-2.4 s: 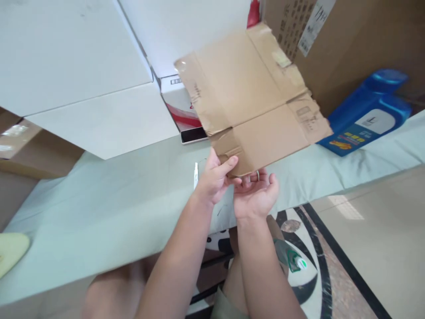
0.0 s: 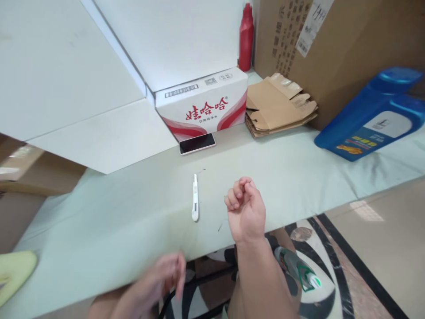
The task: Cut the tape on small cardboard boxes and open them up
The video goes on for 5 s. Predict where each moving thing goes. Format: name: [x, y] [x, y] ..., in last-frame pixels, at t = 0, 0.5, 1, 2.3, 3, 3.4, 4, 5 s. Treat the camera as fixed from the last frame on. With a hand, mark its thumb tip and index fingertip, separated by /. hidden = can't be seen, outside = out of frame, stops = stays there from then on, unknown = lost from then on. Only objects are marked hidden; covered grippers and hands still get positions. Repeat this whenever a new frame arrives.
small taped cardboard box: [40, 168] [40, 168] [40, 168] [38, 175] [91, 251] [110, 241] [105, 247] [129, 220]
right hand: [244, 182]/[243, 186] [189, 203]/[195, 203] [174, 213]/[185, 212] [11, 206]/[2, 202] [59, 297]/[39, 315] [102, 278]/[85, 277] [101, 296]/[78, 302] [122, 233]/[105, 206]

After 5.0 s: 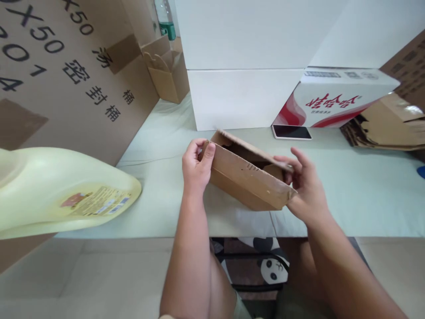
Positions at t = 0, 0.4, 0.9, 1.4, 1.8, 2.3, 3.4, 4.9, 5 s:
small taped cardboard box: [249, 173] [264, 156] [276, 156] [302, 144] [326, 120] hidden [301, 158] [302, 158] [294, 161]
left hand: [213, 141]/[211, 147] [225, 146]/[224, 139] [199, 148]/[197, 143] [216, 149]/[216, 153] [209, 146]/[217, 168] [241, 179]/[231, 181] [222, 151]/[211, 139] [221, 155]/[212, 138] unknown
right hand: [271, 182]/[280, 151] [290, 180]/[281, 173] [273, 171]/[260, 169] [314, 198]/[303, 160] [277, 196]/[273, 170] [291, 191]/[284, 172] [294, 187]/[280, 177] [280, 200]/[281, 178] [281, 199]/[279, 179]

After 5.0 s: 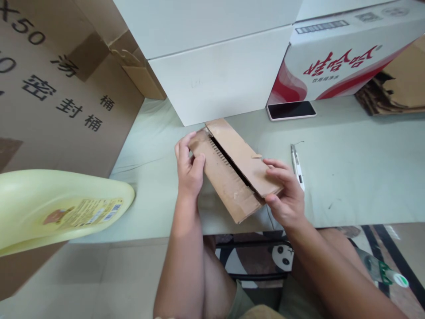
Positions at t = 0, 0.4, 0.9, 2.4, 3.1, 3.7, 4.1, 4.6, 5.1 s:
small taped cardboard box: [234, 169] [234, 170] [233, 170] [271, 208] stops
white utility knife: [297, 166] [297, 166] [297, 166] [297, 166] [293, 163] [281, 146] [293, 147] [380, 159] [317, 195]
right hand: [265, 198]/[264, 174] [259, 195]/[257, 181] [269, 193]/[258, 183] [276, 175]/[256, 160] [282, 168]/[289, 157] [276, 164]/[278, 151] [289, 157]/[288, 145] [349, 150]/[349, 147] [279, 181]/[275, 162]

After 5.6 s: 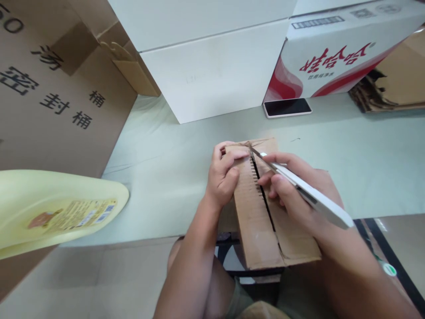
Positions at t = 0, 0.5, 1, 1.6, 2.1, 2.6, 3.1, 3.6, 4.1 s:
right hand: [266, 174]/[259, 162] [269, 172]/[260, 161] [271, 174]/[261, 162] [273, 174]/[265, 164] [274, 178]/[266, 167] [269, 175]/[266, 164] stops

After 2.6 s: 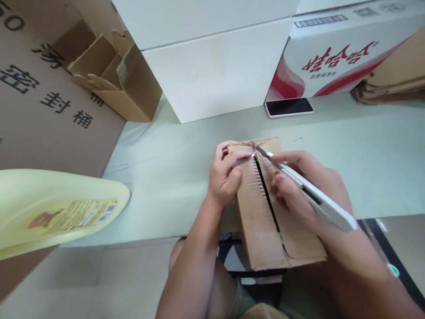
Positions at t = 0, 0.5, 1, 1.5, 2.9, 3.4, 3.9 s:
small taped cardboard box: [274, 206] [274, 206] [274, 206] [275, 206] [245, 156] [245, 147] [247, 136]
right hand: [273, 174]/[270, 163] [272, 176]/[269, 165] [272, 173]/[267, 165] [272, 176]/[265, 169] [324, 175]/[275, 155] [274, 177]/[273, 144] [266, 163]/[270, 156]

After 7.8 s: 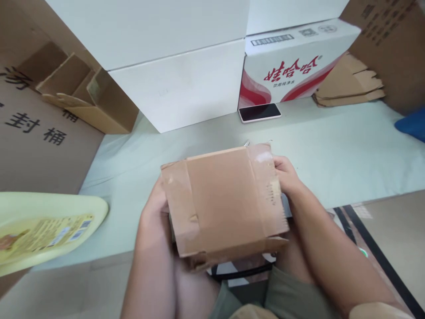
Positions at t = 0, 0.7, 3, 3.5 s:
small taped cardboard box: [224, 204] [233, 201] outside [349, 70]
left hand: [194, 176]/[189, 176] [197, 178]/[185, 156] [154, 144]/[184, 158] [155, 143]/[186, 157]
right hand: [251, 167]/[263, 173] [256, 161]/[265, 164] outside [342, 116]/[344, 114]

